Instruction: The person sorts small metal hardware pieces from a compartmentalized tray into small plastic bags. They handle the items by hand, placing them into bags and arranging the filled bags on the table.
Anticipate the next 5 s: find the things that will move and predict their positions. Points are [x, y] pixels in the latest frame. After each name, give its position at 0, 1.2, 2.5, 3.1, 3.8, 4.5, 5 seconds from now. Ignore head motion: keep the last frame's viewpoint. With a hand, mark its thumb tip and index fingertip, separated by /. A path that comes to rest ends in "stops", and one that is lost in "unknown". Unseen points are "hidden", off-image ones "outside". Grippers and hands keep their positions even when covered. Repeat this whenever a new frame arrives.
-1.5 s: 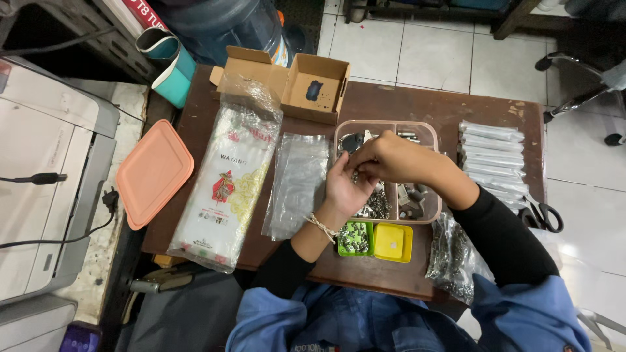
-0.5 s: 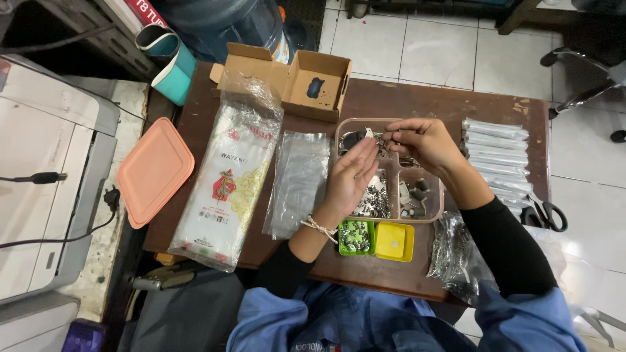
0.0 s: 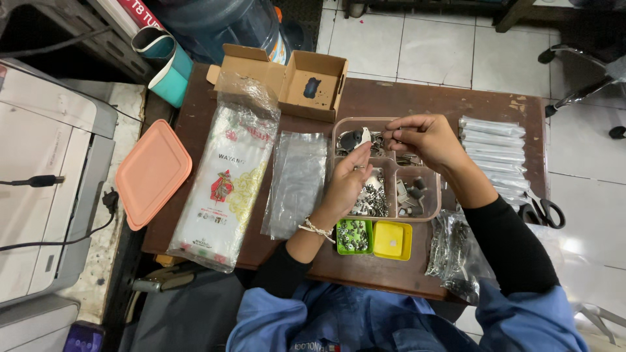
handful of small metal hardware pieces: [358, 169] [351, 169] [350, 171] [348, 172] [349, 170] [347, 170] [361, 195]
left hand: [364, 171]/[368, 142] [338, 148]/[361, 133] [337, 148]/[361, 134] [337, 147]/[362, 133] [336, 147]/[362, 133] [337, 148]/[363, 133] [354, 160]/[352, 191]
right hand: [395, 134]/[389, 123] [383, 166]/[360, 155] [371, 170]/[348, 162] [370, 176]/[346, 169] [374, 179]/[348, 170] [356, 182]/[352, 174] [417, 215]/[413, 210]

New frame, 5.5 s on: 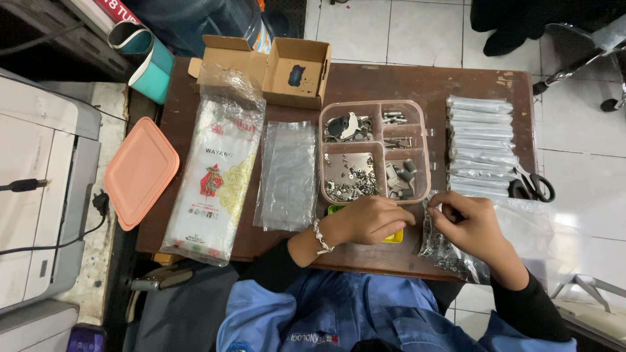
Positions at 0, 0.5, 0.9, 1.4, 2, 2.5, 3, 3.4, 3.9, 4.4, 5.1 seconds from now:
handful of small metal hardware pieces: [366, 204] [382, 229] stops
handful of small metal hardware pieces: hidden hidden hidden [344, 176] [340, 173] [339, 174] [340, 174] [338, 174] [334, 174] [321, 166] [316, 160]
left hand: [404, 222]/[412, 221] [355, 158]/[380, 144] [336, 154]/[354, 152] [334, 142]/[353, 140] [318, 146]/[352, 129] [320, 147]/[354, 128] [322, 147]/[354, 132] [322, 146]/[353, 130] [317, 144]/[350, 127] [301, 141]/[328, 118] [297, 140]/[319, 118]
right hand: [433, 211]/[432, 207] [400, 204]/[397, 198] [369, 167]/[354, 169] [342, 169]/[333, 173] [369, 171]/[349, 175] [373, 160]/[352, 158] [370, 163]/[357, 168] [365, 166]/[339, 167] [360, 169]/[332, 175] [361, 157]/[351, 151] [355, 174]/[349, 169]

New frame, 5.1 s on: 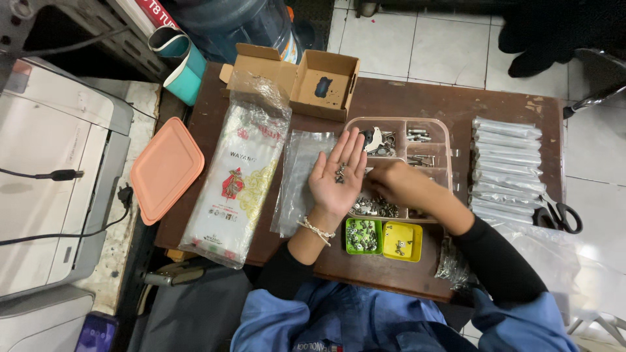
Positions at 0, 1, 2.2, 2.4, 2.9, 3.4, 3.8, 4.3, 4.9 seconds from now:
handful of small metal hardware pieces: [339, 173] [354, 187] hidden hidden hidden hidden hidden hidden hidden
left hand: [323, 152]/[346, 132] [340, 159]/[368, 143] [412, 247]/[440, 256] [358, 200]/[373, 193] [339, 152]/[349, 143] [349, 154]/[363, 156] [349, 154]/[358, 164] [348, 152]/[372, 141] [348, 154]/[374, 141]
right hand: [376, 189]/[370, 184] [363, 185]/[349, 182] [451, 166]/[440, 157] [383, 195]/[384, 195] [380, 193]/[373, 200] [366, 173]/[359, 176] [370, 168]/[365, 171] [382, 156]/[373, 158] [395, 174]/[376, 176]

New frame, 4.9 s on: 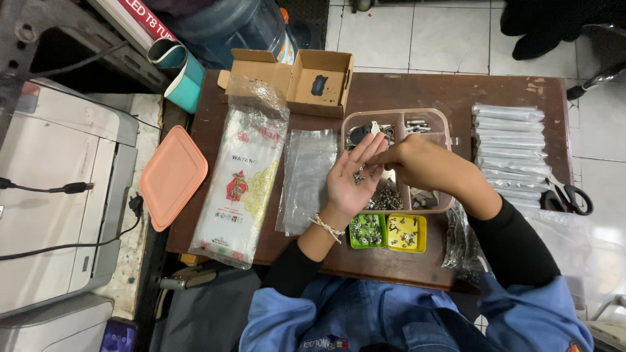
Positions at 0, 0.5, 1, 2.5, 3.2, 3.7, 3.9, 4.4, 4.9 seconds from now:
left hand: [346, 150]/[371, 135] [345, 151]/[371, 134] [347, 150]/[372, 134] [346, 151]/[372, 134] [343, 152]/[366, 139] [446, 244]/[422, 246] [438, 242]/[436, 251] [408, 172]/[426, 171] [438, 242]/[430, 244]
right hand: [392, 166]/[373, 170] [385, 171]/[363, 177] [396, 176]/[376, 176] [384, 177]/[366, 184] [386, 189]/[359, 192] [485, 206]/[454, 196] [491, 211]/[460, 200] [413, 197]/[407, 200] [498, 204]/[475, 195]

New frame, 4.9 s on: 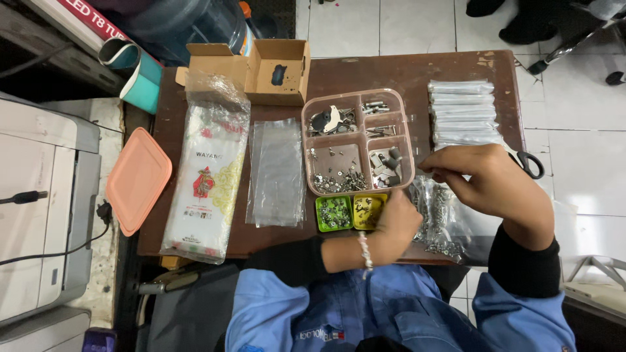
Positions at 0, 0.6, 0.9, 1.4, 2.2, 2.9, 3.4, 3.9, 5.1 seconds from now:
handful of small metal hardware pieces: hidden hidden hidden hidden [312, 147] [313, 147] [328, 154] stops
left hand: [405, 219]/[398, 221] [406, 230]/[404, 238] [373, 187]/[383, 188] [321, 118]/[350, 104] [290, 121]/[311, 97] [292, 122]/[312, 99] [306, 125]/[335, 104] stops
right hand: [443, 173]/[421, 166] [433, 163]/[421, 163] [392, 156]/[378, 158] [331, 143]/[319, 144] [350, 159]/[339, 152] [350, 180]/[353, 175] [325, 136]/[313, 130] [346, 130]/[326, 136] [339, 145]/[318, 152]

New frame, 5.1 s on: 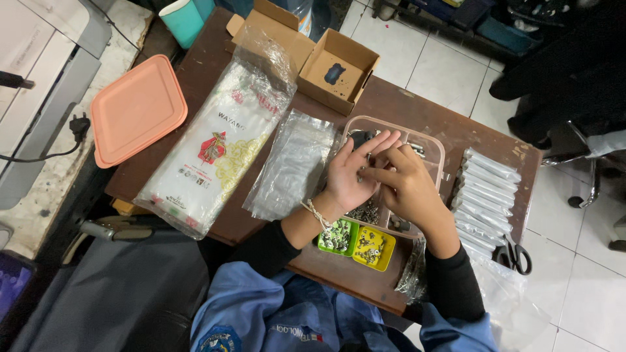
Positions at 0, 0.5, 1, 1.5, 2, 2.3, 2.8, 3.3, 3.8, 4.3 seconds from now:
handful of small metal hardware pieces: [361, 175] [360, 173] [340, 152] [339, 151] [341, 152] [341, 156] hidden hidden hidden hidden
left hand: [352, 137]/[388, 131] [349, 136]/[385, 130] [327, 123]/[355, 105] [325, 122]/[352, 104] [329, 124]/[354, 107] [330, 127]/[347, 129] [404, 249]/[389, 267] [399, 247]/[419, 240] [365, 178]/[387, 180] [342, 122]/[352, 114]
right hand: [386, 175]/[363, 174] [379, 184]/[358, 182] [373, 179]/[369, 178] [362, 175]/[361, 174] [360, 184]/[360, 176] [358, 188]/[359, 182] [454, 204]/[453, 209] [413, 276]/[408, 272] [405, 249]/[386, 236] [356, 208]/[345, 204]

